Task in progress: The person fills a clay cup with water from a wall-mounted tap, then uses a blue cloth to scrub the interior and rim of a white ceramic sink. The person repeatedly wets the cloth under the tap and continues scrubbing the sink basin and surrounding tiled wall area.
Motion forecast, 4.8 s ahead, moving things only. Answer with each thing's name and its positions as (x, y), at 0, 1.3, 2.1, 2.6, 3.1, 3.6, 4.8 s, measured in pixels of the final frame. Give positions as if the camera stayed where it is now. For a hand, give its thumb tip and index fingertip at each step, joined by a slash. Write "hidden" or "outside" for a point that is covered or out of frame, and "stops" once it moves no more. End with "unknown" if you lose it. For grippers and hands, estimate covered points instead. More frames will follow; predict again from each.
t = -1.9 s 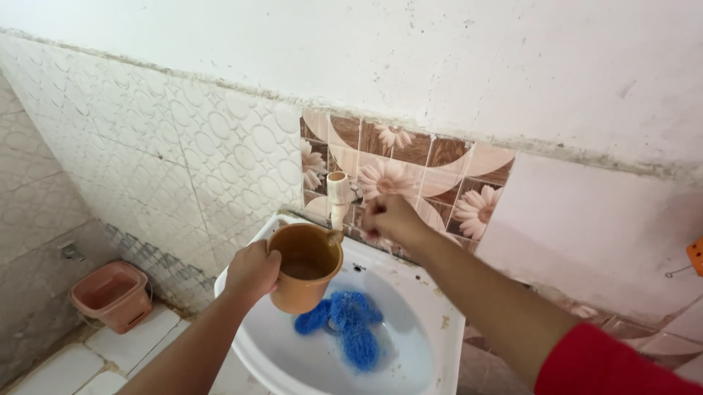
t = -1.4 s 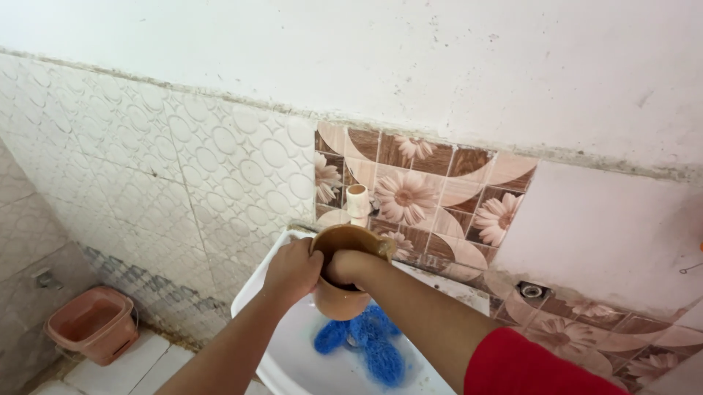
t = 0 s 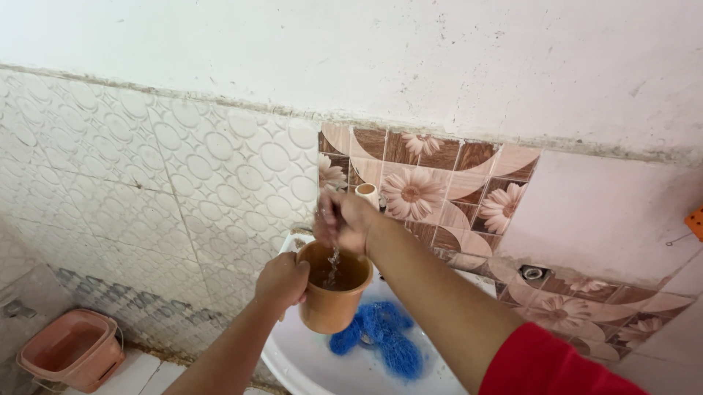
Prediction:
tan plastic mug with handle: (333, 285) (379, 290) (373, 295) (383, 295) (405, 278) (403, 299) (385, 261)
left hand: (298, 266)/(303, 276) (347, 263)/(350, 277) (346, 264)/(346, 276) (355, 270)/(357, 280) (377, 248)/(379, 257) (372, 271)/(376, 282) (357, 229)/(362, 240)
right hand: (323, 193)/(334, 209) (357, 194)/(355, 213) (374, 252)/(369, 255) (371, 188)/(358, 199) (385, 266)/(384, 270) (396, 175)/(390, 177) (373, 259)/(376, 269)

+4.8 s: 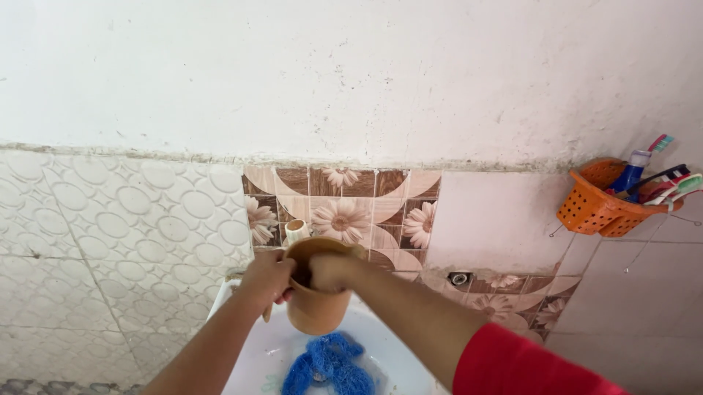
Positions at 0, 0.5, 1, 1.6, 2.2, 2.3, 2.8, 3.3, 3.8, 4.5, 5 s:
tan plastic mug with handle: (320, 287) (269, 301) (325, 302) (515, 353) outside outside outside outside stops
left hand: (291, 261)/(297, 270) (239, 284)/(243, 292) (302, 283)/(308, 285) (456, 324)/(462, 334) outside outside outside outside outside (259, 378)/(261, 352) (258, 376)/(255, 344)
right hand: (309, 287)/(313, 297) (321, 312)/(326, 320) (345, 299)/(348, 293) (526, 384)/(542, 366) outside outside outside outside outside outside/(333, 369) (332, 377)/(332, 363)

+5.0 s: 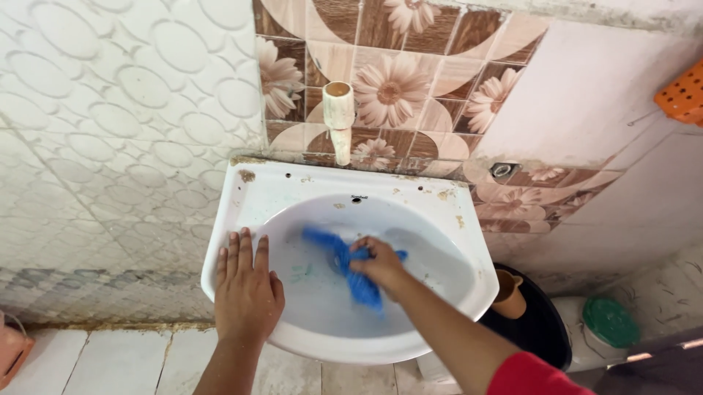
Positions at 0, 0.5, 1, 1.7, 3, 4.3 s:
blue mesh scrubbing cloth: (354, 267) (356, 254) (317, 258) (327, 256) (317, 267) (379, 263)
right hand: (352, 267)/(350, 252) (340, 277)/(348, 241) (312, 298)/(291, 265) (297, 284)/(296, 245) (309, 304)/(299, 269) (366, 281)/(376, 263)

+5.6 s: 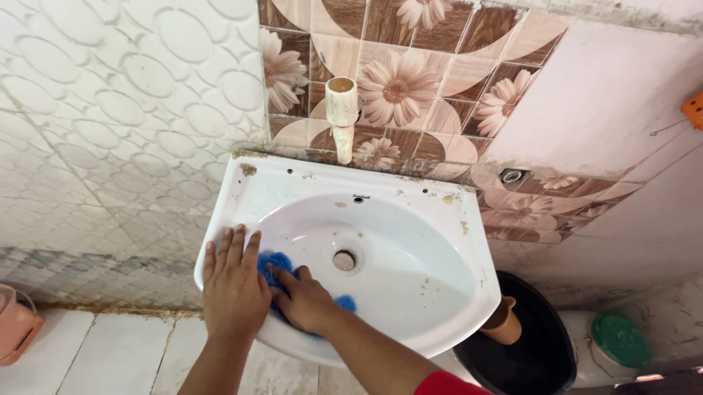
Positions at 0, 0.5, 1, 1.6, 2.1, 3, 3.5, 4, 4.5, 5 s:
blue mesh scrubbing cloth: (288, 280) (341, 290) (396, 282) (351, 284) (400, 250) (391, 264) (406, 256) (398, 267) (423, 261) (408, 261)
left hand: (256, 273)/(254, 233) (244, 250)/(250, 230) (238, 239)/(222, 206) (248, 235)/(227, 206) (249, 235)/(226, 204) (242, 235)/(220, 205) (241, 234)/(218, 201) (261, 237)/(249, 191) stops
right hand: (279, 294)/(277, 268) (324, 291)/(336, 261) (375, 290)/(377, 261) (326, 282)/(338, 253) (391, 261)/(359, 251) (370, 275)/(356, 268) (400, 274)/(379, 259) (383, 279)/(360, 265) (400, 274)/(396, 269) (384, 276)/(368, 273)

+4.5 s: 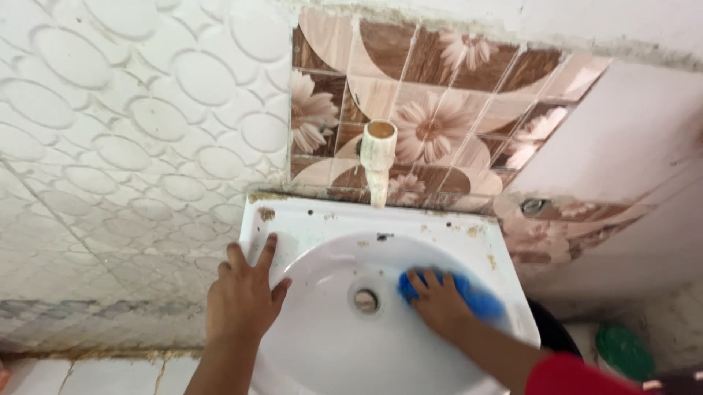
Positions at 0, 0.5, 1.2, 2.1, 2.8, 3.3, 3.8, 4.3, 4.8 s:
blue mesh scrubbing cloth: (448, 293) (432, 293) (419, 300) (409, 293) (418, 320) (433, 311) (428, 305) (425, 309) (421, 299)
right hand: (425, 309)/(419, 302) (409, 311)/(390, 307) (404, 322)/(379, 312) (386, 315)/(374, 301) (388, 337)/(372, 310) (412, 333)/(393, 304) (406, 332)/(384, 303) (398, 329)/(381, 298) (403, 325)/(382, 294)

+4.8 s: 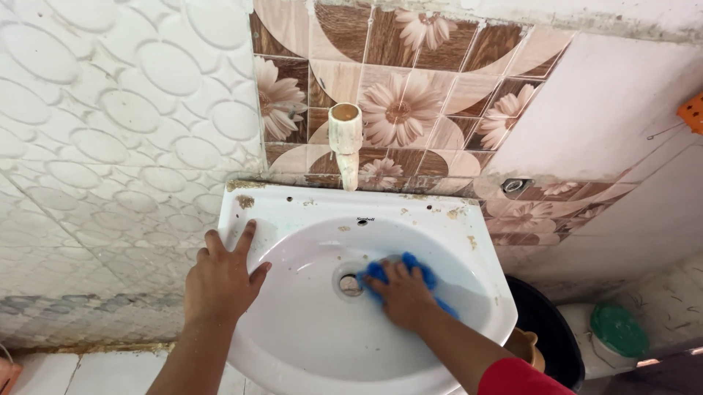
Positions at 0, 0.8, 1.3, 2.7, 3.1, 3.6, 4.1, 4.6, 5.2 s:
blue mesh scrubbing cloth: (404, 279) (407, 270) (404, 275) (405, 275) (374, 277) (365, 298) (371, 294) (387, 308) (334, 315)
right hand: (387, 304)/(365, 276) (391, 278)/(372, 251) (397, 289)/(371, 263) (386, 285)/(372, 258) (358, 298)/(344, 267) (351, 316)/(341, 272) (351, 307)/(348, 272) (371, 333)/(366, 293) (319, 340)/(318, 292)

